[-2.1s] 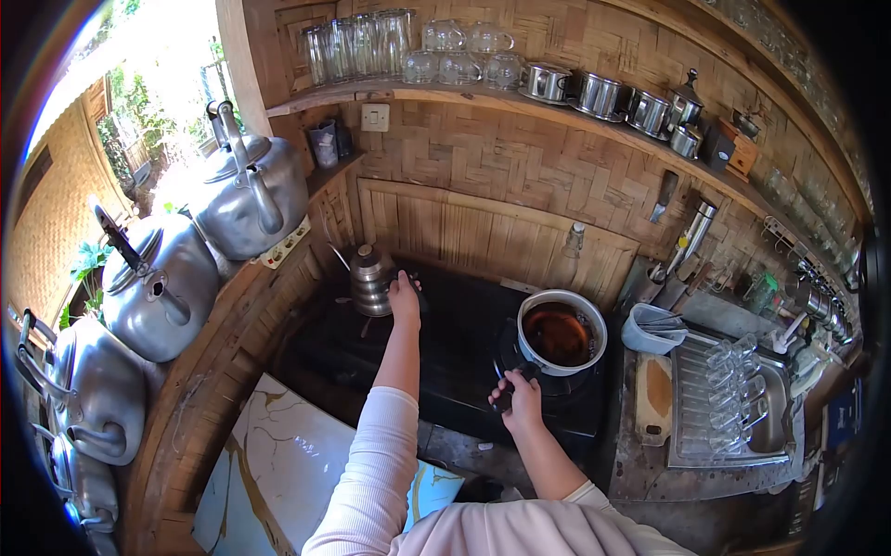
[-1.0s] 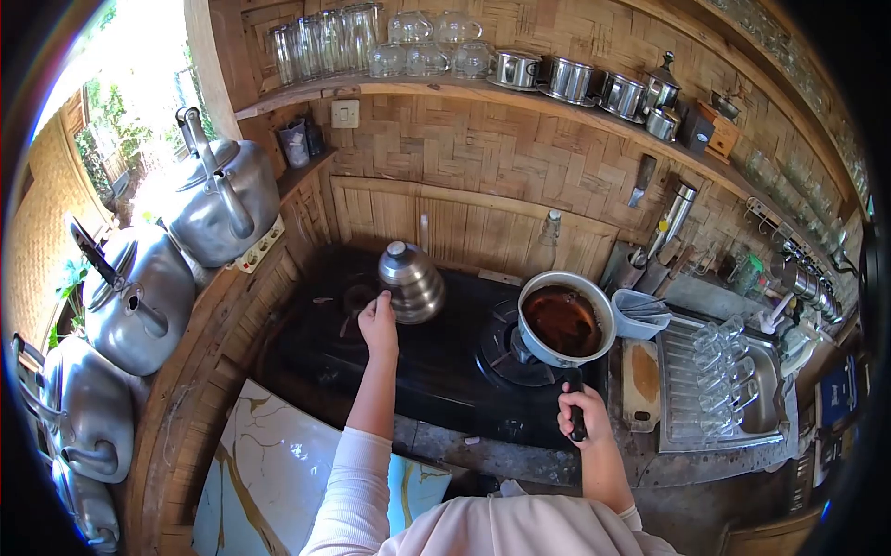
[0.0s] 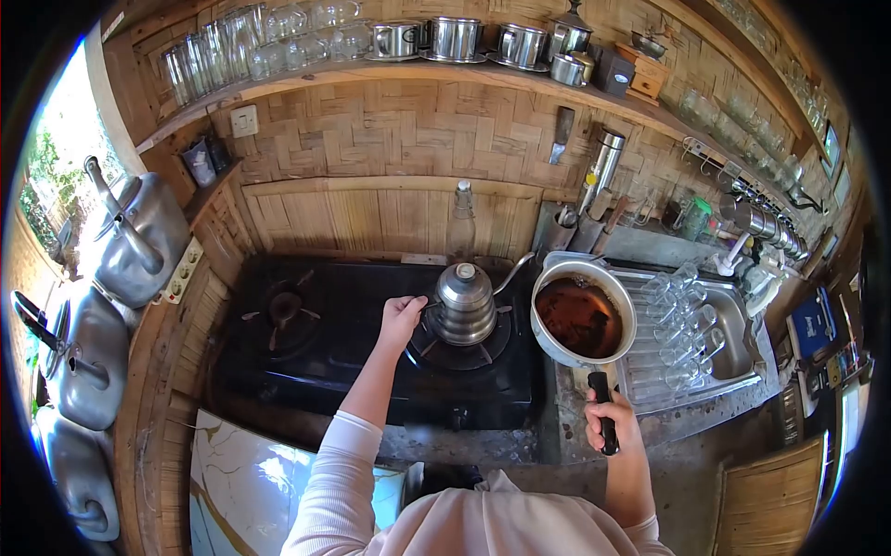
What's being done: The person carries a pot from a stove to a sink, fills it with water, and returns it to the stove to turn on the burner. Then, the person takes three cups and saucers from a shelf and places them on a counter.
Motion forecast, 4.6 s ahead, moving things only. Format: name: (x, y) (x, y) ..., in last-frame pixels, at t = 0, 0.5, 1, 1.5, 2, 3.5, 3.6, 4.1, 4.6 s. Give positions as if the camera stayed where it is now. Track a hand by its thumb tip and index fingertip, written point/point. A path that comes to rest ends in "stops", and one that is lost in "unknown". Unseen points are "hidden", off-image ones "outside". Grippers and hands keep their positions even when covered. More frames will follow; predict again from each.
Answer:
metal saucepan with black handle: (582, 314) (548, 317) (410, 328) (274, 337) (254, 316) (257, 299) stops
left hand: (424, 296)/(415, 317) (425, 288)/(420, 308) (326, 334)/(328, 334) (233, 455)/(237, 452) (244, 505)/(243, 496) (265, 398)/(262, 397) (266, 400)/(263, 397) (264, 395)/(262, 396) (260, 392)/(265, 395)
right hand: (597, 408)/(593, 398) (603, 428)/(595, 417) (520, 426)/(509, 414) (344, 391)/(338, 385) (297, 358)/(295, 354) (333, 380)/(334, 381) (334, 387)/(331, 384) (334, 401)/(321, 385) (332, 408)/(319, 386)

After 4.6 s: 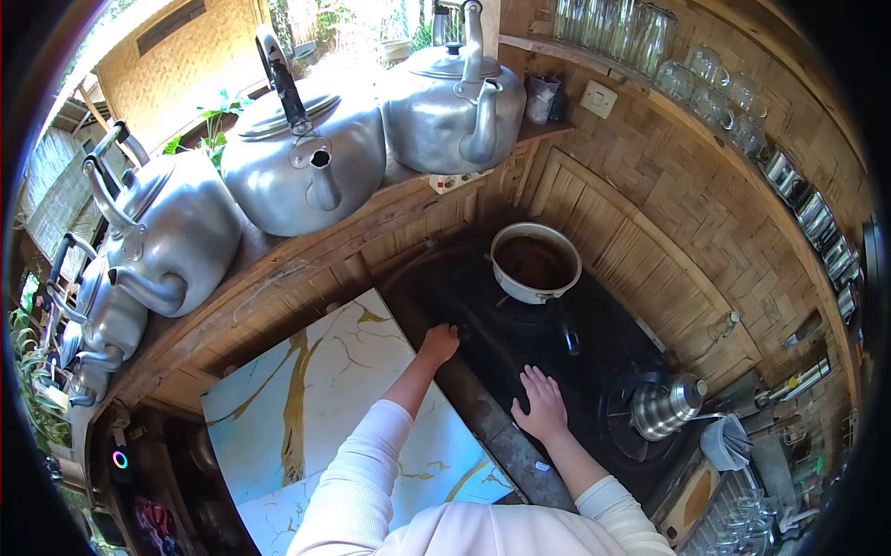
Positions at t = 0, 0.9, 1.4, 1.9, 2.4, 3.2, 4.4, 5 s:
left hand: (454, 328)/(452, 333) (456, 333)/(449, 332) (452, 340)/(447, 336) (453, 338)/(446, 335) (452, 339)/(450, 335) (456, 332)/(448, 331) (454, 328)/(456, 340) (468, 396)/(466, 402)
right hand: (519, 401)/(525, 375) (522, 401)/(526, 378) (560, 312)/(555, 323) (552, 313)/(547, 324) (539, 371)/(537, 383) (539, 378)/(542, 390) (540, 377)/(541, 390) (547, 463)/(545, 470)

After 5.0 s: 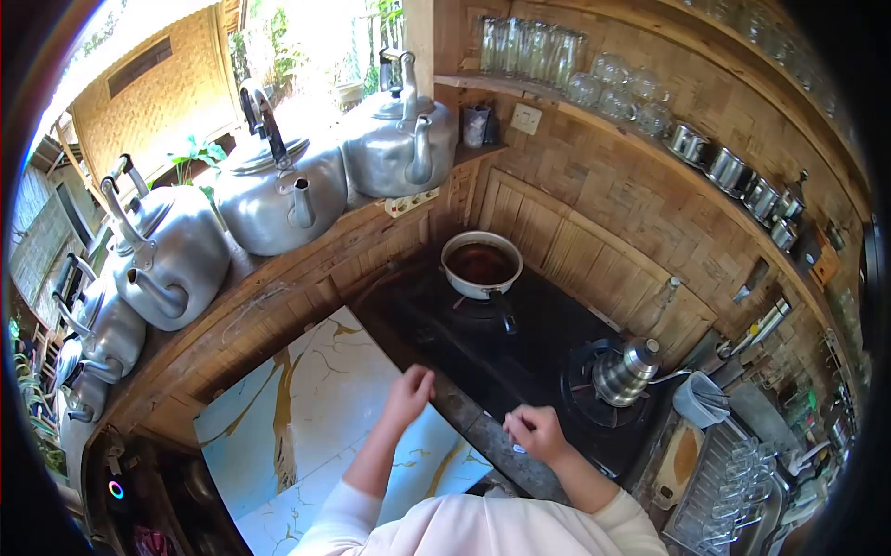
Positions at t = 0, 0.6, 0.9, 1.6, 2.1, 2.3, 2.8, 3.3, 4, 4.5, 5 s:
left hand: (434, 376)/(434, 383) (558, 481)/(535, 494) (619, 520)/(595, 537) outside (742, 553)/outside (758, 553)/outside (772, 533)/(773, 529) (852, 378)/(850, 367) (838, 305)/(835, 305) (835, 306)/(831, 304) (843, 311)/(840, 308)
right hand: (510, 419)/(510, 427) (625, 536)/(622, 532) outside outside unknown

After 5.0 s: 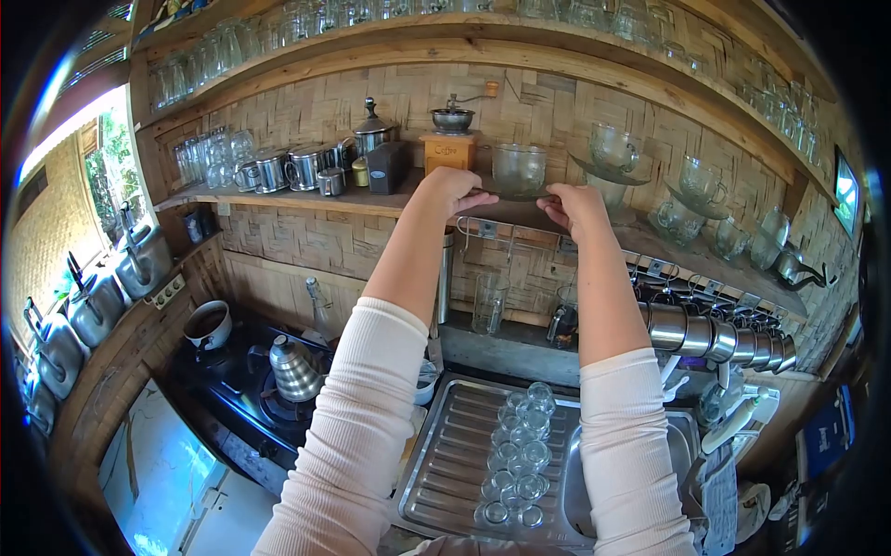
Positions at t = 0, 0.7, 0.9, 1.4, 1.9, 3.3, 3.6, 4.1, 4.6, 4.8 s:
clear glass cup with saucer: (518, 174) (535, 227) (541, 293) (523, 459) (508, 528) outside outside hidden hidden hidden
left hand: (480, 181)/(481, 183) (476, 237)/(478, 241) (483, 306)/(481, 300) (467, 474)/(464, 443) (458, 536)/(456, 506) outside/(646, 546) outside unknown
right hand: (551, 189)/(548, 195) (588, 251)/(579, 251) (598, 317)/(592, 311) (575, 475)/(576, 454) (550, 541)/(553, 522) outside unknown

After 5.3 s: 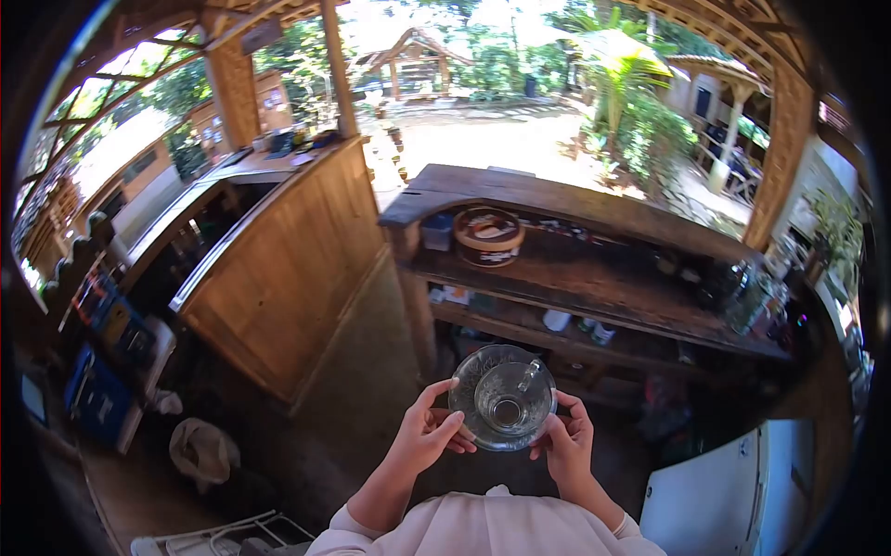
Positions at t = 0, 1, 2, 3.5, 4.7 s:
clear glass cup with saucer: (504, 398) (592, 419) (518, 290) (502, 185) (503, 176)
left hand: (461, 415)/(456, 385) (595, 380)/(605, 366) (492, 258)/(496, 249) (481, 173)/(481, 176) (490, 160)/(492, 157)
right hand: (549, 418)/(551, 395) (628, 411)/(618, 383) (546, 278)/(539, 268) (518, 179)/(524, 181) (504, 173)/(517, 158)

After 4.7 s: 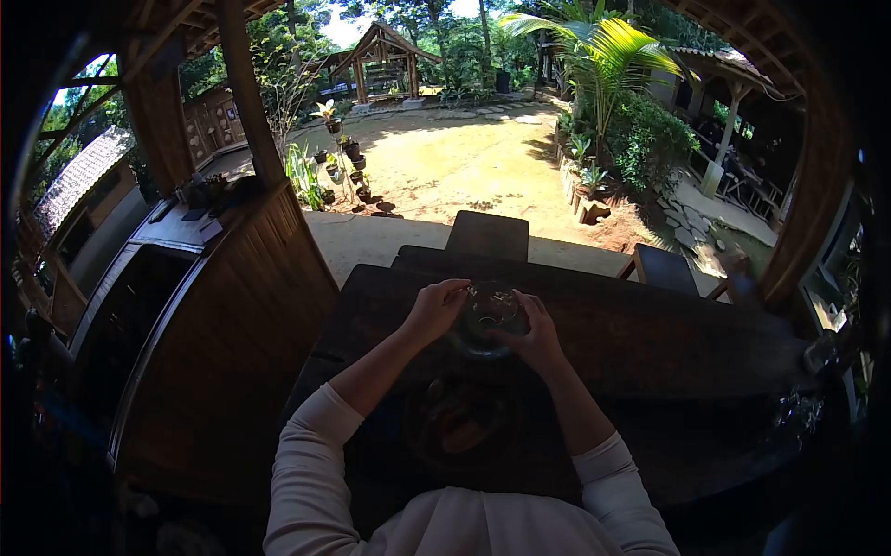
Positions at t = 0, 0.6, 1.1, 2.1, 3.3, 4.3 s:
left hand: (464, 292)/(467, 281) (453, 308)/(452, 293) (444, 329)/(442, 311) (553, 491)/(557, 487) unknown
right hand: (492, 333)/(518, 290) (494, 333)/(505, 287) (504, 345)/(524, 292) (576, 519)/(605, 505) unknown

